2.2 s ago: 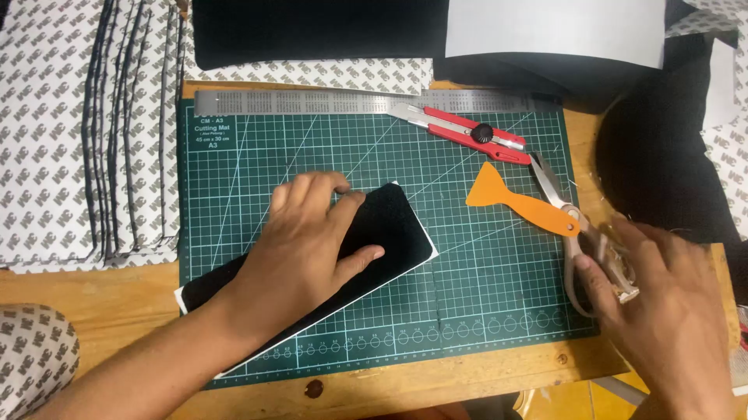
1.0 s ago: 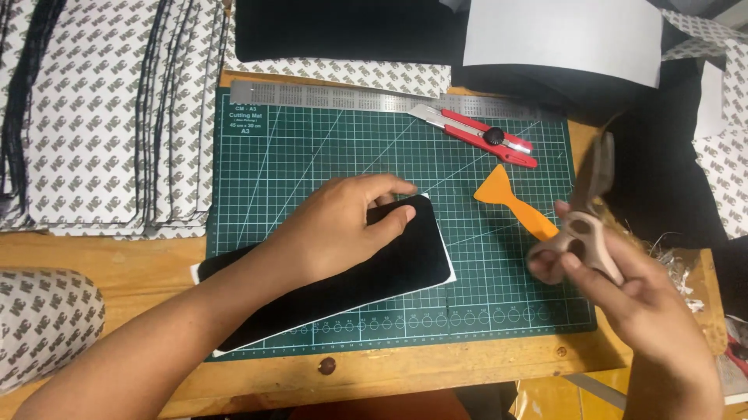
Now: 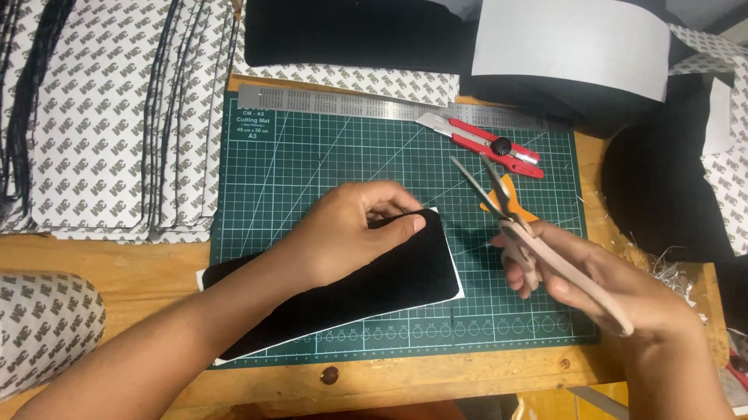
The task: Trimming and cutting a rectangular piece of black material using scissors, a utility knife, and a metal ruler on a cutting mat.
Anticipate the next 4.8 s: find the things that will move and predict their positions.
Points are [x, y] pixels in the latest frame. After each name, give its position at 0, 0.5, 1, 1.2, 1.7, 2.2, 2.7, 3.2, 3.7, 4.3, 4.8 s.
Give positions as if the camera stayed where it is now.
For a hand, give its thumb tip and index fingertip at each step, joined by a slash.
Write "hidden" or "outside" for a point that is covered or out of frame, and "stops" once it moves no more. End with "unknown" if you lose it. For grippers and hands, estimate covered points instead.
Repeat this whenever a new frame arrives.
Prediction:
beige-handled scissors: [532, 243] [500, 237] [497, 249] [495, 252] [489, 251] [482, 250] [481, 249] [478, 248] [478, 248] [486, 248] [489, 251]
left hand: [420, 222]/[426, 221] [415, 221]/[423, 206] [421, 227]/[429, 221] [421, 224]/[431, 222] [424, 225]/[430, 215] [424, 223]/[433, 225] [425, 223]/[435, 225] [423, 222]/[432, 222] [421, 225]/[432, 224] [419, 234]/[418, 245] [418, 234]/[417, 249]
right hand: [548, 290]/[493, 243] [513, 282]/[476, 234] [514, 294]/[477, 239] [506, 299]/[473, 248] [502, 297]/[470, 245] [492, 293]/[462, 246] [493, 292]/[462, 246] [491, 291]/[462, 246] [491, 290]/[460, 244] [497, 290]/[468, 244] [501, 293]/[470, 246]

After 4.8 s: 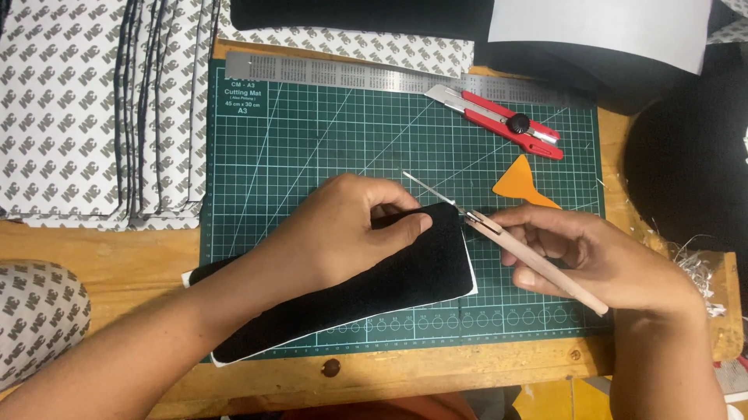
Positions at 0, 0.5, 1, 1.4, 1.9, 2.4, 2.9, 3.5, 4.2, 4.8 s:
black rectangular material with white backing: [339, 283] [335, 284] [330, 282] [330, 281] [349, 266] [365, 280] stops
beige-handled scissors: [503, 238] [503, 240] [504, 239] [506, 239] [521, 198] [505, 189] [488, 204] [481, 210] [516, 183] [542, 165]
left hand: [427, 221]/[426, 237] [427, 224]/[423, 241] [429, 228]/[430, 236] [428, 230]/[423, 246] [406, 189]/[417, 180] [392, 181]/[404, 131] [436, 218]/[436, 202] [426, 201]/[432, 205] [404, 163]/[424, 168] [409, 171]/[419, 175]
right hand: [514, 283]/[481, 232] [516, 286]/[484, 228] [517, 285]/[485, 228] [522, 286]/[491, 229] [524, 251]/[515, 186] [490, 237]/[518, 158] [498, 232]/[510, 174] [485, 229]/[502, 181] [505, 222]/[537, 146] [533, 212]/[551, 148]

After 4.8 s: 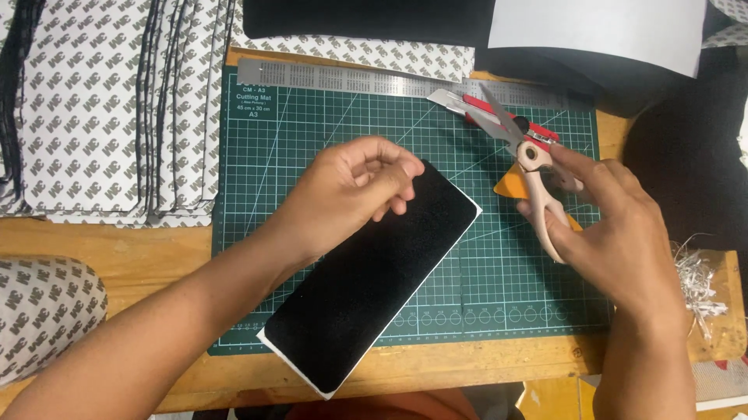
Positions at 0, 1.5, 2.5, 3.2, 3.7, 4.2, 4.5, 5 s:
black rectangular material with white backing: [368, 276] [368, 276] [368, 276] [368, 276] [368, 276] [374, 279] [370, 272] [362, 244]
beige-handled scissors: [539, 167] [532, 183] stops
left hand: [411, 172]/[420, 177] [434, 223]/[441, 190] [438, 231]/[449, 212] [440, 230]/[443, 226] [438, 213]/[434, 224] [430, 260]/[435, 225] [426, 262]/[443, 232] [411, 275]/[436, 249]
right hand: [531, 213]/[548, 151] [520, 219]/[525, 210] [548, 267]/[548, 264] [667, 289]/[671, 292] [699, 295]/[682, 288] [726, 300]/[720, 295] [739, 309]/[715, 280] [529, 216]/[553, 167]

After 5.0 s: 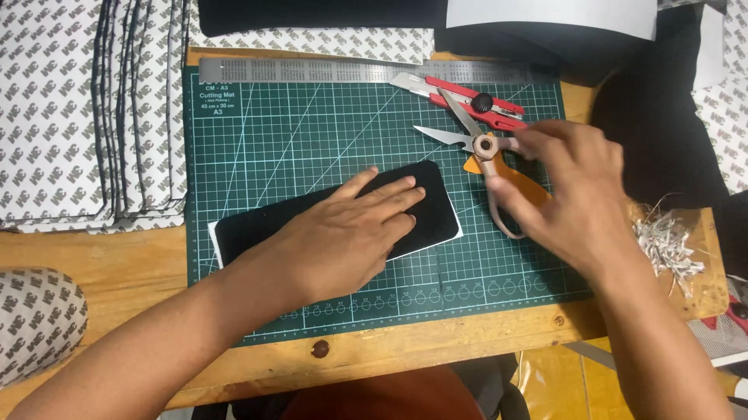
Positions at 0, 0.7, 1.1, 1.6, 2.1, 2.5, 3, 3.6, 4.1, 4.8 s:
beige-handled scissors: [497, 154] [537, 145] [544, 130] [552, 140] [561, 151] [568, 160] stops
red utility knife: [463, 102] [463, 102] [463, 102] [448, 93] [445, 93] [430, 93] [464, 110] stops
metal ruler: [381, 72] [381, 72] [381, 72] [381, 72] [381, 72] [381, 72] [378, 79] [373, 84] [350, 40] [510, 114]
left hand: [386, 257]/[409, 229] [396, 247]/[403, 235] [392, 252]/[399, 239] [389, 249]/[398, 239] [392, 251]/[401, 238] stops
right hand: [495, 188]/[515, 137] [525, 154]/[550, 138] [544, 130]/[553, 105] [422, 98]/[435, 67] [422, 102]/[431, 69] [398, 102]/[415, 74] [348, 99]/[352, 72] [348, 99]/[351, 69] [340, 45]/[324, 39] [532, 101]/[518, 48]

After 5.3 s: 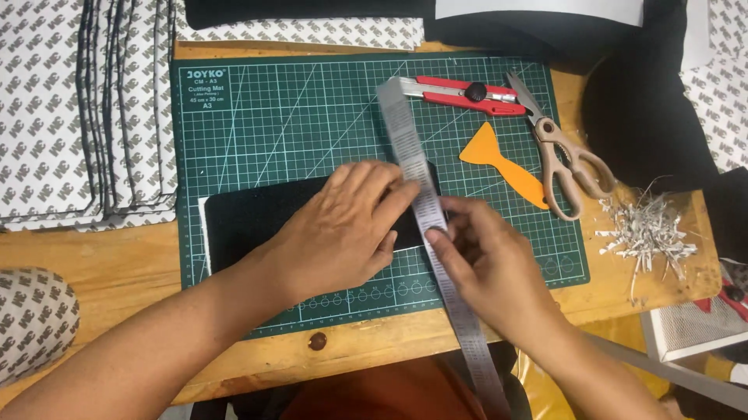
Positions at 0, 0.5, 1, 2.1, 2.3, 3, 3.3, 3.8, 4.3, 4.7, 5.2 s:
red utility knife: [457, 94] [457, 94] [461, 99] [495, 377] [506, 383] [494, 387] [497, 385] [495, 385] [547, 355] [567, 328] [543, 292]
left hand: [393, 232]/[413, 189] [397, 234]/[404, 211] [420, 241]/[413, 207] [428, 229]/[426, 186] [426, 232]/[428, 184] [441, 229]/[431, 184] [445, 238]/[436, 185] stops
right hand: [431, 243]/[438, 204] [478, 140]/[479, 104] [459, 114]/[467, 98] [466, 378]/[476, 358] [466, 369]/[466, 338] [458, 373]/[463, 327] [454, 371]/[460, 326] [451, 376]/[461, 327] [527, 378]/[527, 319] [533, 352]/[549, 308] [507, 339]/[546, 270]

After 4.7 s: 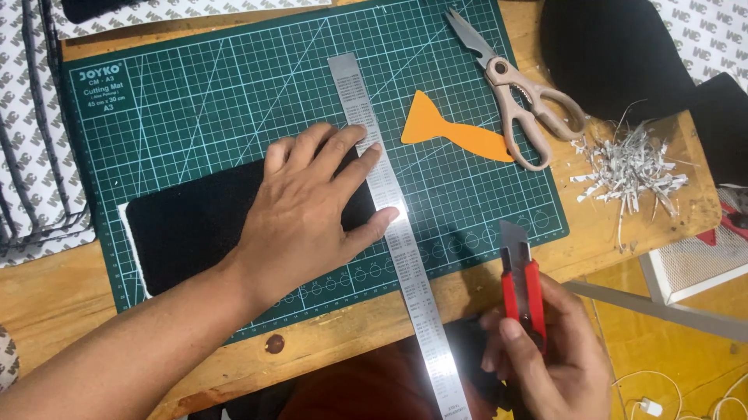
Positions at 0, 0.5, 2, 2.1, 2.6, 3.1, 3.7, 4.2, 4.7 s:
red utility knife: [524, 297] [489, 260] [456, 233] [455, 233] [432, 229] [422, 222] [420, 216] [415, 216] [409, 216]
right hand: [506, 324]/[522, 272] [477, 313]/[512, 231] [446, 278]/[469, 201] [445, 278]/[467, 202] [428, 277]/[445, 204] [419, 270]/[433, 201] [416, 264]/[430, 193] [411, 264]/[423, 194] [406, 266]/[410, 193]

